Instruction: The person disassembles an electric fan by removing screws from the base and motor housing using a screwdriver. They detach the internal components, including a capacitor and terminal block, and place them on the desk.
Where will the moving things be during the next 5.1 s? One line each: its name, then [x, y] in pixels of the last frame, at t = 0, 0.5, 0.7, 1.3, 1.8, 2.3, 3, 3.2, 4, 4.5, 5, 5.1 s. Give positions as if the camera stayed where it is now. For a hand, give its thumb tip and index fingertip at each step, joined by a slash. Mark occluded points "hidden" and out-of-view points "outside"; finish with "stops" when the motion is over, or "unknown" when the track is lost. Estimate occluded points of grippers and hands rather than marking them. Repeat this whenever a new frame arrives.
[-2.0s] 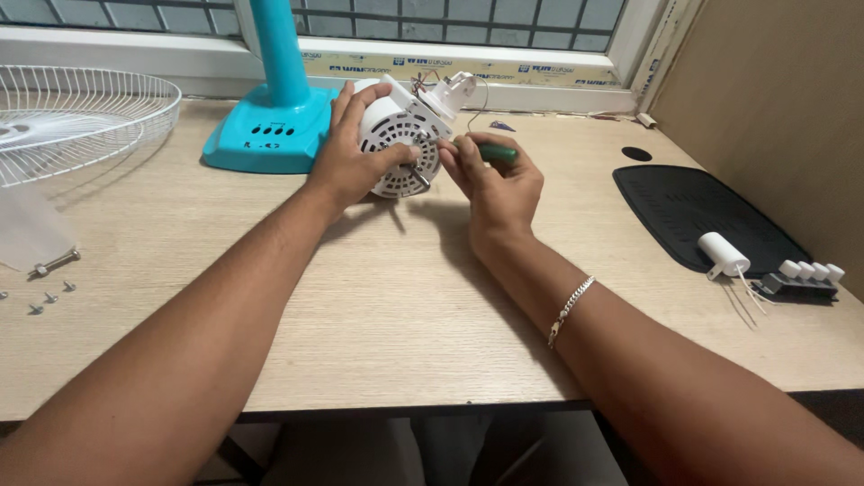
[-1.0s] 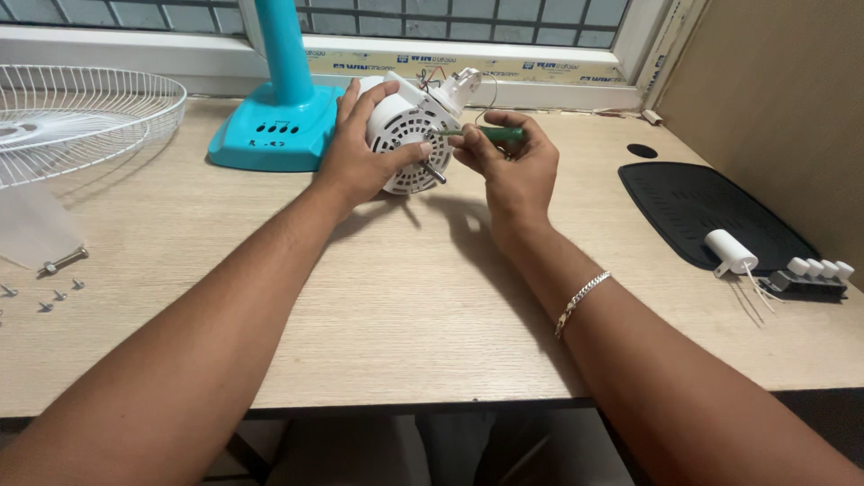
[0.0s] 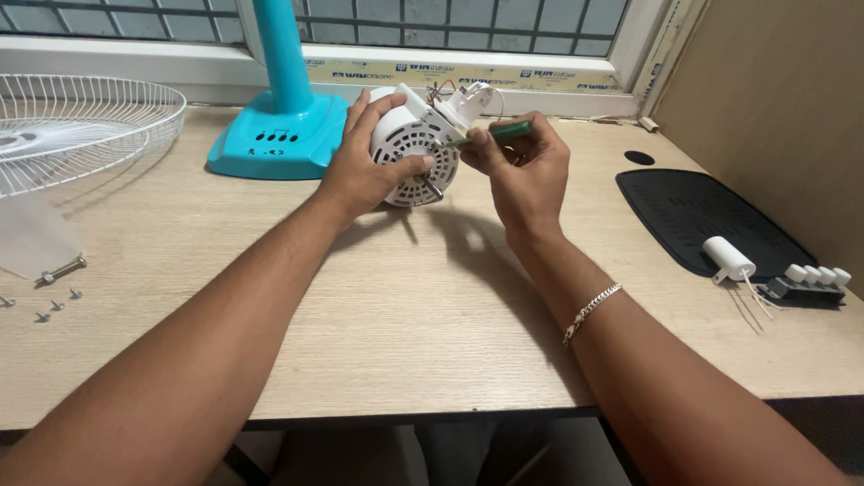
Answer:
green-handled screwdriver: [493, 134] [495, 137] [495, 135] [498, 130] [503, 130] [513, 146] [479, 148] [480, 147] [478, 147] [503, 182] [514, 182] [510, 185]
left hand: [431, 165]/[403, 95] [427, 167]/[400, 96] [427, 166]/[403, 97] [425, 168]/[406, 100] [429, 168]/[410, 99] [443, 169]/[406, 98] [436, 142]/[403, 99] [437, 143]/[406, 98] [438, 151]/[406, 98] [441, 167]/[406, 101] stops
right hand: [477, 131]/[490, 132] [483, 133]/[490, 132] [484, 131]/[492, 131] [484, 123]/[492, 126] [487, 120]/[494, 126] [504, 126]/[499, 133] [443, 148]/[448, 150] [443, 149]/[449, 157] [446, 150]/[448, 165] [485, 206]/[495, 206] stops

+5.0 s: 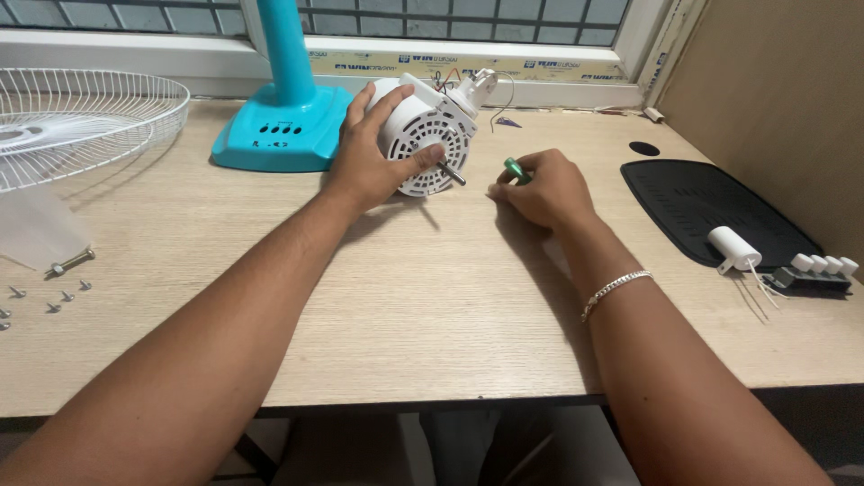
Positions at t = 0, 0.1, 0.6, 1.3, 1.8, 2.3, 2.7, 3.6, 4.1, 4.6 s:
green-handled screwdriver: [517, 171] [514, 175] [489, 177] [485, 182] [530, 136] [481, 147] [456, 161] [395, 165] [389, 193] [389, 191]
left hand: [444, 157]/[408, 90] [445, 158]/[409, 91] [444, 155]/[406, 89] [444, 152]/[396, 101] [442, 165]/[411, 99] [421, 164]/[400, 102] [406, 153]/[391, 121] [299, 183]/[295, 172] [169, 204]/[163, 197] [100, 234]/[94, 223]
right hand: [492, 192]/[504, 188] [490, 195]/[500, 192] [468, 196]/[475, 192] [467, 194]/[474, 189] [508, 123]/[508, 116] [447, 139]/[446, 128] [431, 154]/[432, 150] [365, 190]/[366, 163] [365, 204]/[373, 195] [362, 200]/[381, 199]

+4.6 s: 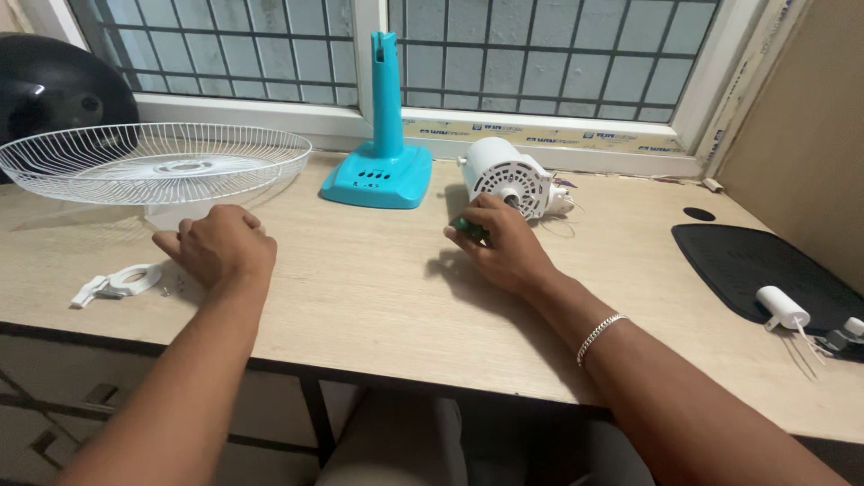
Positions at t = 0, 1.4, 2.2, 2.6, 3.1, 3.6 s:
white fan motor: [508, 178] [520, 185] [493, 178] [485, 179] [506, 184] [496, 180]
green-handled screwdriver: [467, 227] [592, 209] [574, 208] [569, 206] [578, 196] [574, 194]
left hand: [255, 239]/[253, 232] [498, 185]/[489, 144] [469, 187]/[466, 140] [456, 186]/[467, 149] [484, 195]/[470, 165] [484, 197]/[452, 158]
right hand: [446, 232]/[460, 233] [633, 195]/[592, 200] [588, 170]/[561, 204] [559, 189]/[542, 203] [564, 183]/[546, 187] [565, 177]/[543, 178]

